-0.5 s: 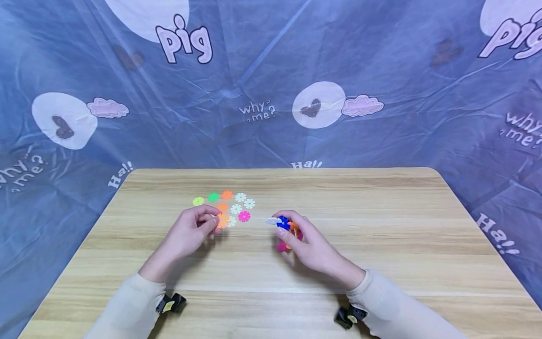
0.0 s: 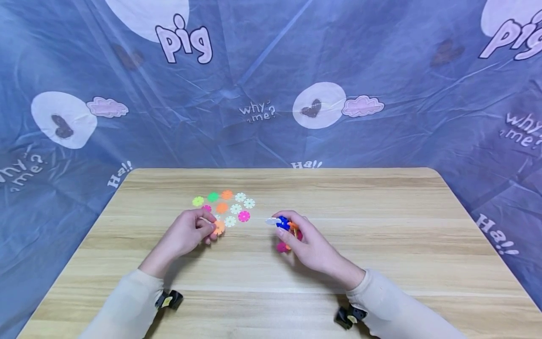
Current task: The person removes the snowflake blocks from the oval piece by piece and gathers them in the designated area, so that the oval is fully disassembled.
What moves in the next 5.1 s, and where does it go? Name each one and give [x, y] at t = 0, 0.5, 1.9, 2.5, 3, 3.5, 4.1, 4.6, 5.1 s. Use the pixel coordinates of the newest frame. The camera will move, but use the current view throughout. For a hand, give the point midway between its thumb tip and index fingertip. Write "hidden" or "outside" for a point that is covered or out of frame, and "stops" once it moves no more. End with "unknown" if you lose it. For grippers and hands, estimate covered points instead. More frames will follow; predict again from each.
curved chain of multicolored snowflake blocks: [290, 231] [289, 229] [289, 229] [287, 230] [286, 227] [287, 219] [291, 216] [288, 215] [287, 214]
white snowflake block: [272, 220] [271, 219] [270, 220] [267, 220] [265, 217] [260, 211] [264, 208] [261, 207] [259, 204]
blue snowflake block: [283, 222] [282, 221] [281, 222] [278, 223] [276, 221] [271, 213] [276, 210] [273, 210] [271, 208]
left hand: [217, 228] [216, 233] [241, 228] [265, 224] [267, 224] [261, 218] [269, 214] [270, 212] [268, 209]
right hand: [279, 227] [278, 226] [277, 226] [275, 227] [274, 224] [277, 220] [280, 213] [276, 213] [275, 211]

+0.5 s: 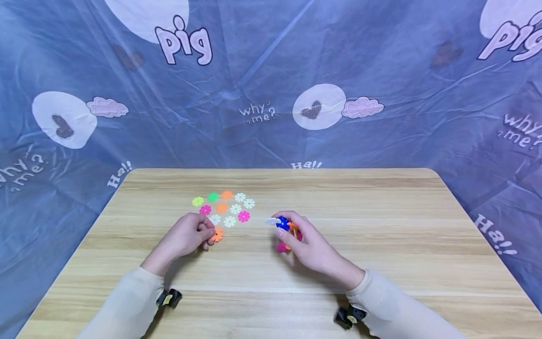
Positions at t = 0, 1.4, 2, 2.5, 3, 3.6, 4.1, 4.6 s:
curved chain of multicolored snowflake blocks: [290, 231] [290, 231] [288, 232] [287, 229] [288, 221] [292, 218] [289, 217] [288, 216]
white snowflake block: [272, 221] [271, 222] [268, 222] [266, 219] [261, 213] [265, 210] [262, 209] [260, 206]
blue snowflake block: [283, 223] [282, 224] [279, 224] [277, 222] [272, 215] [277, 212] [274, 211] [272, 210]
left hand: [216, 235] [241, 230] [266, 226] [268, 226] [262, 220] [270, 216] [271, 214] [269, 211]
right hand: [279, 228] [278, 228] [276, 229] [274, 226] [278, 222] [281, 215] [277, 215] [276, 213]

